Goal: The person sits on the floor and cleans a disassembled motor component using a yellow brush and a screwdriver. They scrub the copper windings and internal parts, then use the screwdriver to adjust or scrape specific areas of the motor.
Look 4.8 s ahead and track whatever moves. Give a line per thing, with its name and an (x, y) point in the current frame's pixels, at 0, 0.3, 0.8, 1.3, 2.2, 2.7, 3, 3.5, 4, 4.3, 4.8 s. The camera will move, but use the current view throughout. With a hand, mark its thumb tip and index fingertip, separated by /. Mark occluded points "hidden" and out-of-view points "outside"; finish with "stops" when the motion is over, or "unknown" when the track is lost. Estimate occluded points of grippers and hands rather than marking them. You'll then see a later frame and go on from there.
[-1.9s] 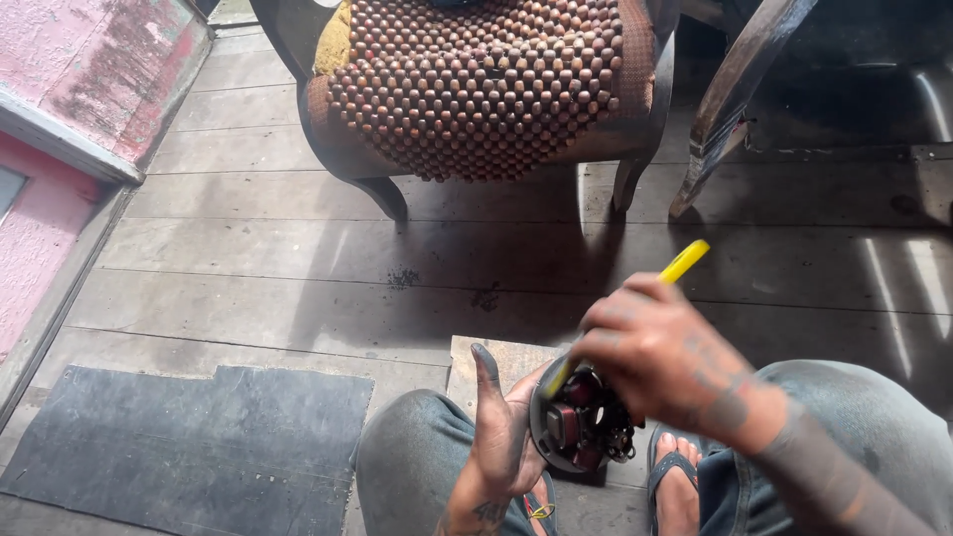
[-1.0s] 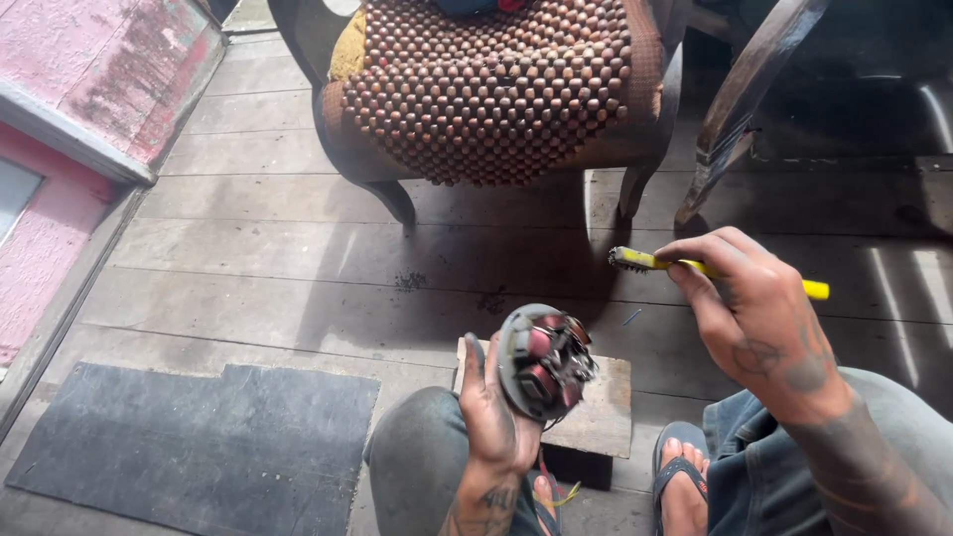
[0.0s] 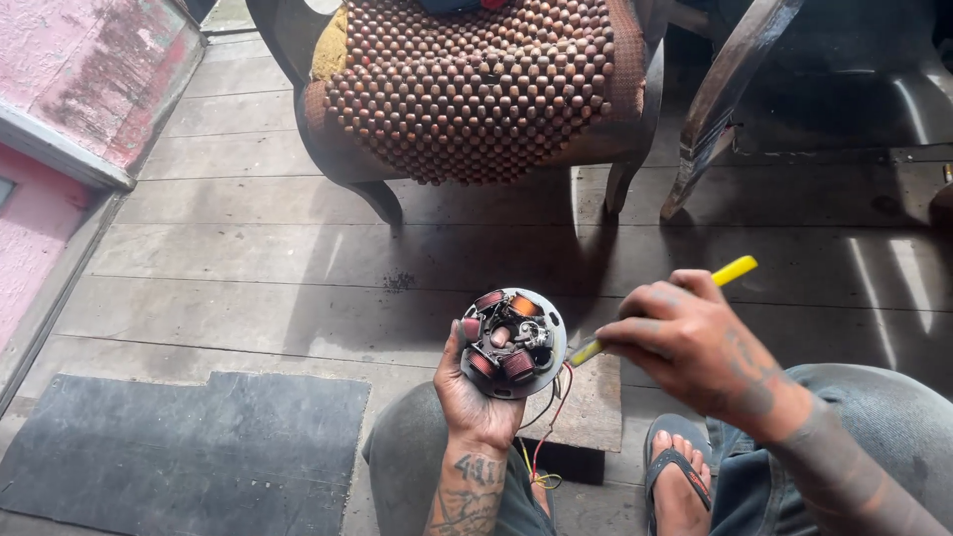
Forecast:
round motor stator with copper coils: (511, 342) (512, 345) (446, 342) (425, 348) (479, 356) (525, 372) (536, 368) (554, 345) (562, 345) stops
yellow brush with pale head: (663, 311) (710, 279) (629, 389) (581, 427) (587, 441) stops
flat screwdriver with dark blue handle: hidden hidden hidden (761, 475) (756, 485) (728, 367) (721, 327) (704, 391) (683, 390) (676, 373) (680, 380)
left hand: (456, 325)/(470, 327) (457, 322)/(490, 308) (385, 328)/(404, 332) (367, 337)/(383, 340) (420, 340)/(440, 338) (462, 337)/(517, 324) (477, 329)/(529, 319) (493, 297)/(548, 292) (520, 308)/(553, 304) (518, 310)/(543, 307) (525, 315)/(548, 310)
right hand: (608, 345)/(603, 338) (644, 283)/(650, 286) (621, 383)/(618, 375) (557, 416)/(571, 401) (758, 485)/(757, 482) (757, 392)/(760, 396) (737, 308)/(817, 356) (713, 407)/(713, 387) (704, 415)/(689, 409) (714, 394)/(680, 384) (703, 402)/(677, 395)

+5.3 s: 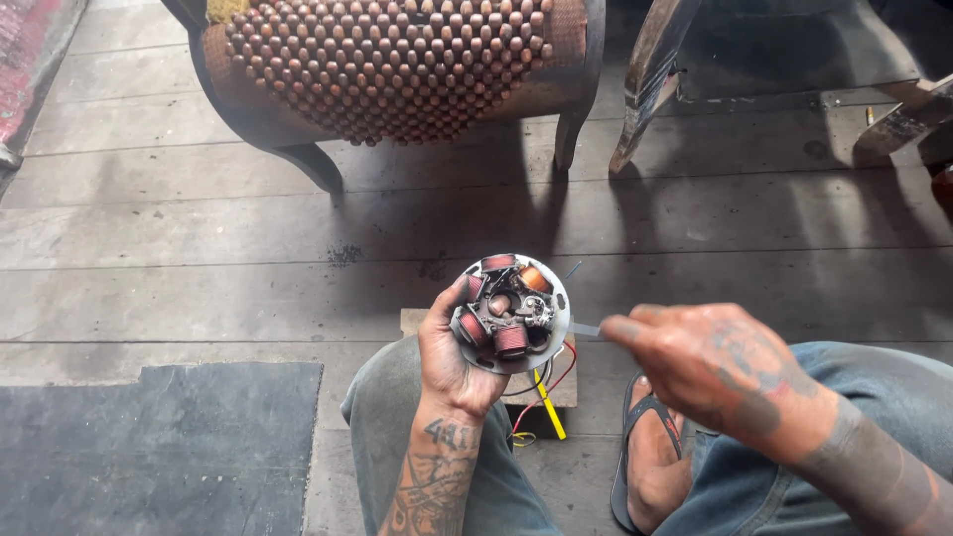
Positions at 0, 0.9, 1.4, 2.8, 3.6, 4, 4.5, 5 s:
flat screwdriver with dark blue handle: (628, 335) (612, 339) (612, 345) (646, 307) (630, 333) (636, 378) (619, 331) (631, 319)
left hand: (467, 275)/(503, 264) (460, 275)/(486, 270) (458, 275)/(489, 266) (459, 271)/(491, 252) (474, 280)/(498, 280) (471, 279)/(498, 275) (464, 280)/(474, 286) (473, 282)/(476, 290)
right hand: (650, 354)/(631, 352) (644, 350)/(615, 348) (643, 360)/(613, 357) (649, 321)/(656, 321) (640, 349)/(624, 343) (624, 384)/(637, 390) (612, 329)/(612, 344) (619, 315)/(619, 332)

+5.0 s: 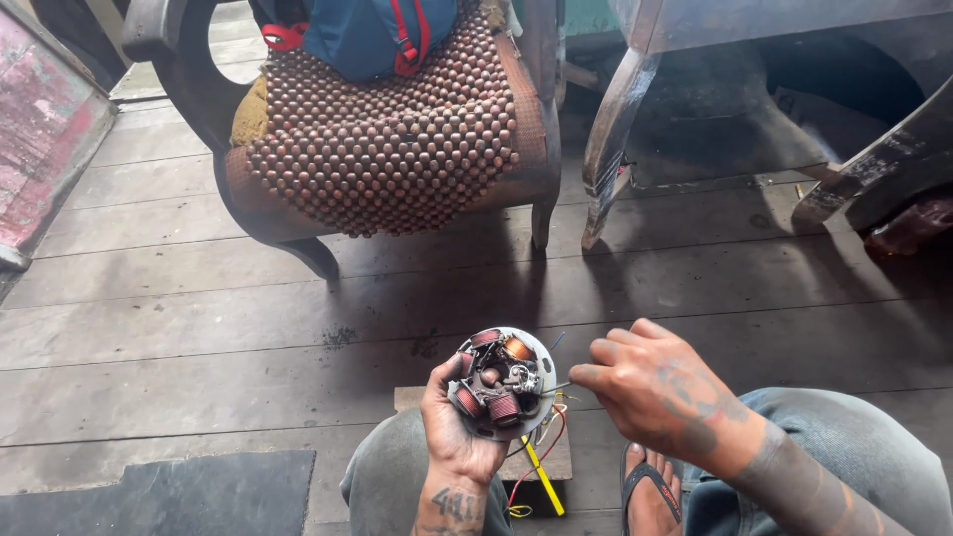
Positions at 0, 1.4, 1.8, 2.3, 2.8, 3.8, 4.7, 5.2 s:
flat screwdriver with dark blue handle: (599, 378) (666, 294) (618, 305) (615, 302) (610, 294) (663, 266) (695, 308) (589, 314)
left hand: (462, 355)/(465, 362) (475, 361)/(484, 347) (473, 365)/(480, 347) (465, 365)/(475, 350) (459, 359)/(475, 353) (467, 366)/(480, 352) (475, 364)/(471, 362) (471, 365)/(478, 352)
right hand: (593, 378)/(595, 393) (651, 292)/(653, 306) (603, 304)/(615, 305) (598, 300)/(611, 298) (600, 295)/(613, 294) (651, 262)/(652, 276) (677, 302)/(670, 314) (573, 316)/(604, 325)

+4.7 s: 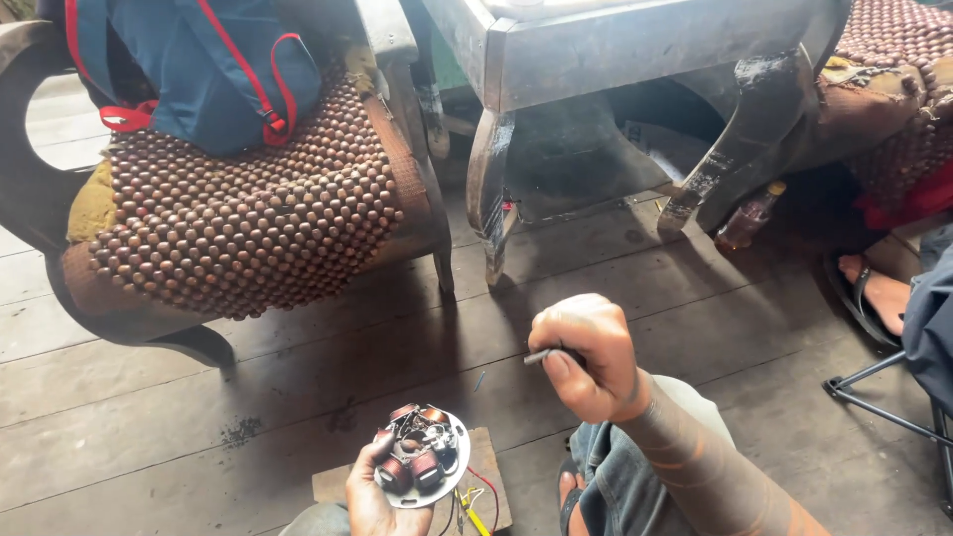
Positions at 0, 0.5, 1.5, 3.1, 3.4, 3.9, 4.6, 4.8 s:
round motor stator with copper coils: (421, 457) (418, 459) (391, 457) (408, 475) (417, 452) (418, 446) stops
flat screwdriver with dark blue handle: (566, 354) (483, 369) (481, 365) (534, 274) (493, 400) (513, 432) (515, 433) (516, 417)
left hand: (391, 434)/(386, 434) (387, 436)/(393, 420) (355, 440)/(367, 420) (379, 518)/(380, 498) (381, 453)/(373, 439) (381, 453)/(375, 431) (387, 448)/(389, 424) (390, 451)/(402, 423)
right hand: (547, 354)/(549, 361) (468, 375)/(500, 377) (468, 374)/(476, 372) (519, 278)/(508, 274) (496, 417)/(475, 395) (521, 437)/(509, 444) (514, 431)/(483, 440) (512, 420)/(498, 430)

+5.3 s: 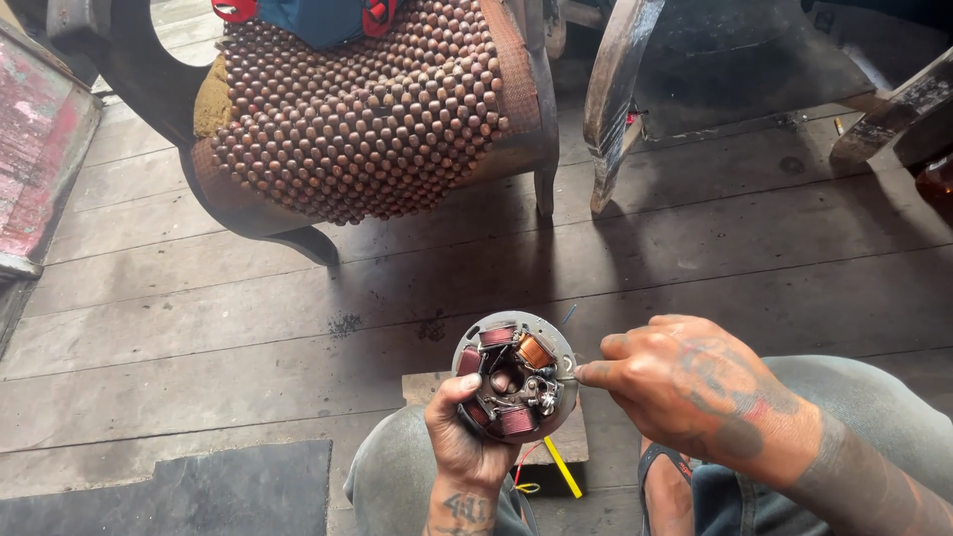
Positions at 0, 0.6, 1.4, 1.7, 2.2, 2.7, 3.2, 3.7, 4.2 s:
round motor stator with copper coils: (514, 377) (509, 374) (505, 377) (500, 394) (488, 386) (496, 383) (496, 381) (489, 364) (490, 361)
flat screwdriver with dark blue handle: (622, 377) (620, 363) (640, 369) (650, 371) (641, 372) (640, 373) (642, 372) (634, 370) (624, 361)
left hand: (477, 378)/(495, 358) (469, 380)/(486, 347) (459, 389)/(489, 346) (458, 424)/(498, 370) (436, 407)/(481, 359) (450, 402)/(487, 353) (450, 401)/(490, 348) (444, 373)/(436, 353) (448, 365)/(438, 351)
right hand: (616, 380)/(600, 391) (619, 374)/(601, 391) (605, 374)/(596, 401) (597, 399)/(580, 394) (583, 392)/(566, 386) (597, 383)/(581, 386) (593, 378)/(584, 390) (609, 380)/(591, 403) (610, 368)/(576, 389)

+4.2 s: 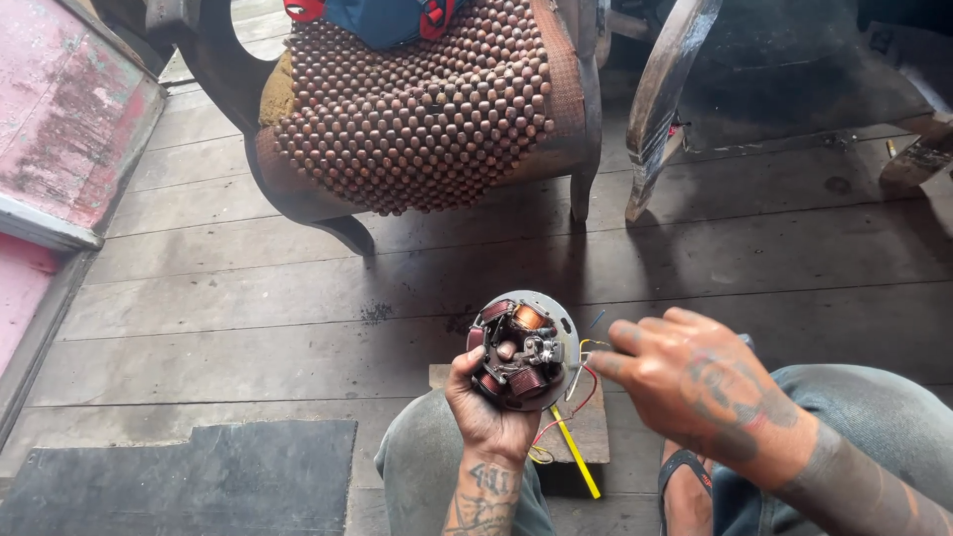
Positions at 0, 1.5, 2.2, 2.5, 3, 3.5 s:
flat screwdriver with dark blue handle: (657, 356) (633, 386) (632, 378) (623, 384) (617, 394) (589, 400)
left hand: (482, 350)/(473, 337) (479, 339)/(479, 332) (512, 373)/(517, 331) (522, 377)/(520, 328) (530, 385)/(504, 324) (491, 390)/(484, 326)
right hand: (642, 362)/(607, 380) (602, 401)/(608, 413) (654, 401)/(587, 377) (643, 405)/(570, 380) (623, 413)/(570, 391) (589, 421)/(534, 387)

